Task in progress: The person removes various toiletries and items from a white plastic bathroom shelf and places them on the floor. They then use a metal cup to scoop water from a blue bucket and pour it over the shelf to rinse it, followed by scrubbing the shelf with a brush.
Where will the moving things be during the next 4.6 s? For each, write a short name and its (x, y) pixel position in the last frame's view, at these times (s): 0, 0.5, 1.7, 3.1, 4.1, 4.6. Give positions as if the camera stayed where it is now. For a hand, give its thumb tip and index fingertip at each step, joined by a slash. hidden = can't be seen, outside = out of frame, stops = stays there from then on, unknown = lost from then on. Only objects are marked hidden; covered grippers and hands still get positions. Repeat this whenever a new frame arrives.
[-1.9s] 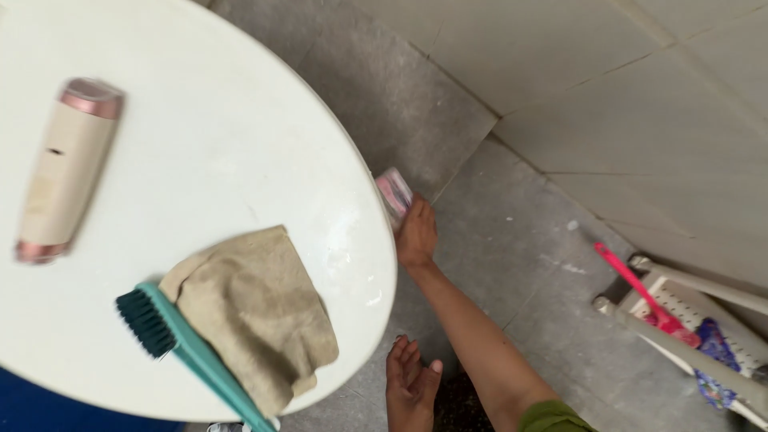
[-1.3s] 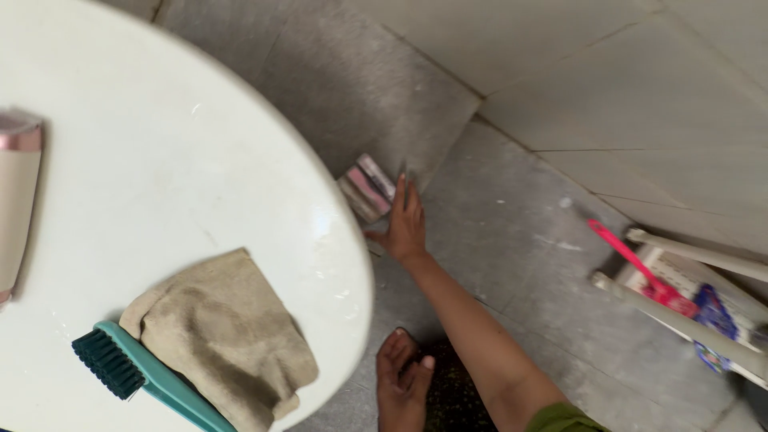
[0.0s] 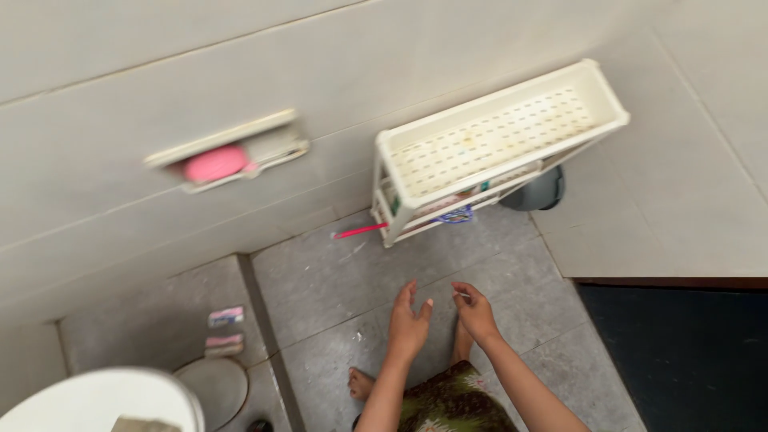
green and pink detergent bag: hidden hidden hidden (465, 331) (326, 406) outside
left hand: (430, 302)/(414, 281) (453, 205)/(440, 193) (460, 199)/(460, 191) (467, 362)/(465, 353) outside outside
right hand: (456, 295)/(453, 286) (517, 246)/(514, 238) (498, 177)/(489, 180) (517, 270)/(516, 268) (379, 387)/(372, 377) (369, 391)/(367, 386)

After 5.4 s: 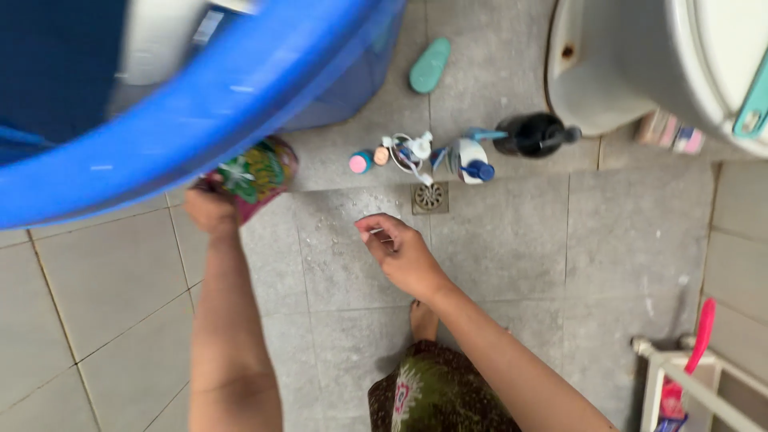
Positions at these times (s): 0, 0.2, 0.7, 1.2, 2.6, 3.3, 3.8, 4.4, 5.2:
green and pink detergent bag: (252, 175) (251, 192) (190, 176) (244, 194) stops
left hand: (214, 180)/(215, 179) (212, 168)/(205, 171) (188, 171)/(180, 166) (323, 351)/(310, 338) outside outside outside outside outside
right hand: (366, 237)/(360, 228) (333, 237)/(325, 228) (241, 236)/(237, 225) (534, 386)/(533, 370) outside outside outside outside outside

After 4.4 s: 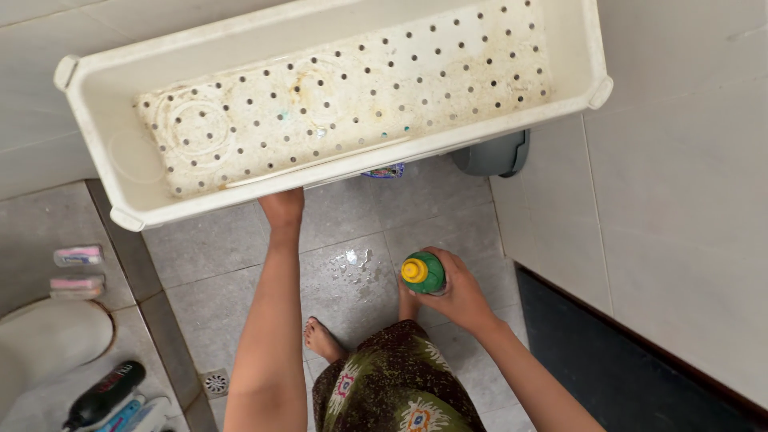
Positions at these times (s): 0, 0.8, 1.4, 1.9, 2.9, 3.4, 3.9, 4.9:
green bottle with yellow cap: (424, 272) outside outside outside outside outside outside hidden
left hand: (292, 171)/(281, 160) outside outside outside outside outside outside (292, 428)/(289, 414)
right hand: (413, 293)/(423, 250) outside outside outside outside outside (277, 422)/(271, 407) (433, 339)/(429, 322)

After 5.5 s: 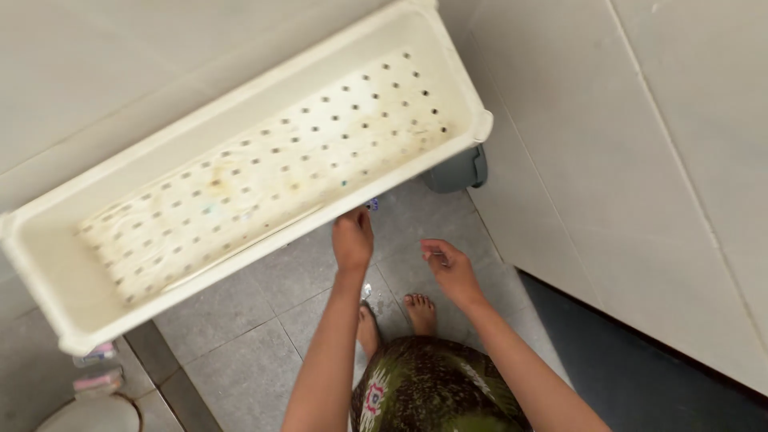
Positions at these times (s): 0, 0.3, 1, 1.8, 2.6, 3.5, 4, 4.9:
black and green razor: hidden hidden hidden hidden (451, 175) (467, 188) (463, 183) (472, 187)
left hand: (366, 213)/(364, 212) (369, 153)/(370, 146) (335, 157)/(334, 152) (342, 154)/(338, 150) (430, 203)/(419, 186) (364, 129)/(362, 127) (367, 128)/(365, 125) (463, 204)/(464, 189)
right hand: (428, 255)/(424, 244) (439, 253)/(435, 244) (440, 243)/(433, 230) (433, 237)/(426, 223) (433, 183)/(421, 182) (460, 191)/(450, 191) (455, 185)/(444, 183) (503, 185)/(456, 182)

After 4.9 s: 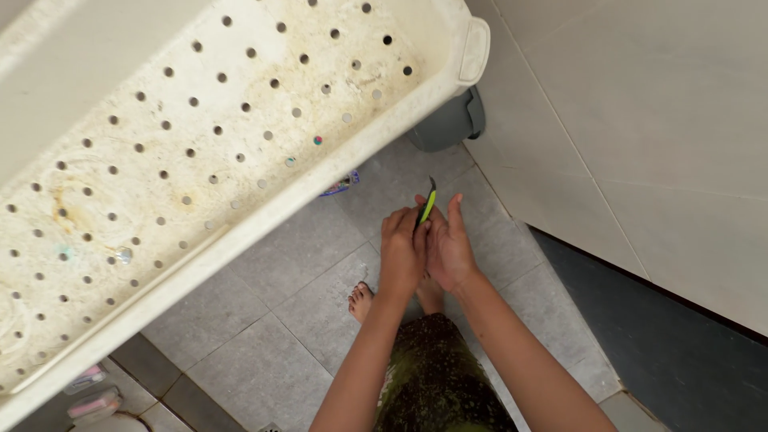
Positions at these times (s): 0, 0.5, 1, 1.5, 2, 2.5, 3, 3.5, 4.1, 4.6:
black and green razor: (426, 208) (402, 188) (413, 177) (409, 182) (433, 227) (411, 276) stops
gray plastic basin: (449, 122) (449, 122) (449, 122) (451, 105) (437, 213) (434, 229) (433, 234) (440, 237) (428, 236) (392, 274)
left hand: (423, 226)/(421, 208) (407, 201)/(408, 198) (417, 188)/(420, 187) (412, 197)/(414, 192) (421, 240)/(420, 229) (399, 243)/(406, 229) (306, 149)/(301, 146) (307, 143)/(299, 139) (350, 142)/(339, 133) (399, 271)/(382, 245)
right hand: (463, 196)/(412, 198) (442, 177)/(403, 188) (479, 135)/(461, 133) (501, 154)/(491, 156) (478, 268)/(495, 241) (487, 283)/(495, 250) (495, 286)/(501, 252) (498, 291)/(505, 258) (488, 289)/(495, 254) (474, 298)/(474, 260)

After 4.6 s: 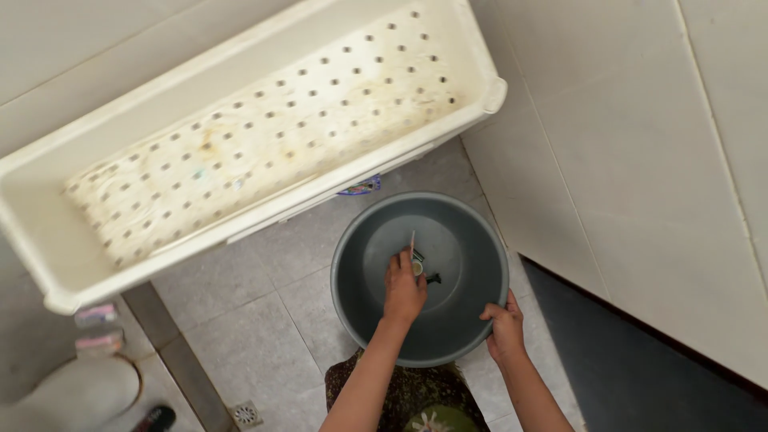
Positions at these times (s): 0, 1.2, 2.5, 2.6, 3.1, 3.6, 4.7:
gray plastic basin: (420, 278) outside outside outside outside outside outside
teal-handled scissors: (412, 252) outside stops
small round cream cap: (416, 268) outside outside outside outside outside hidden
left hand: (420, 274)/(409, 248) outside outside outside outside outside outside
right hand: (483, 314)/(490, 279) outside outside outside outside outside outside

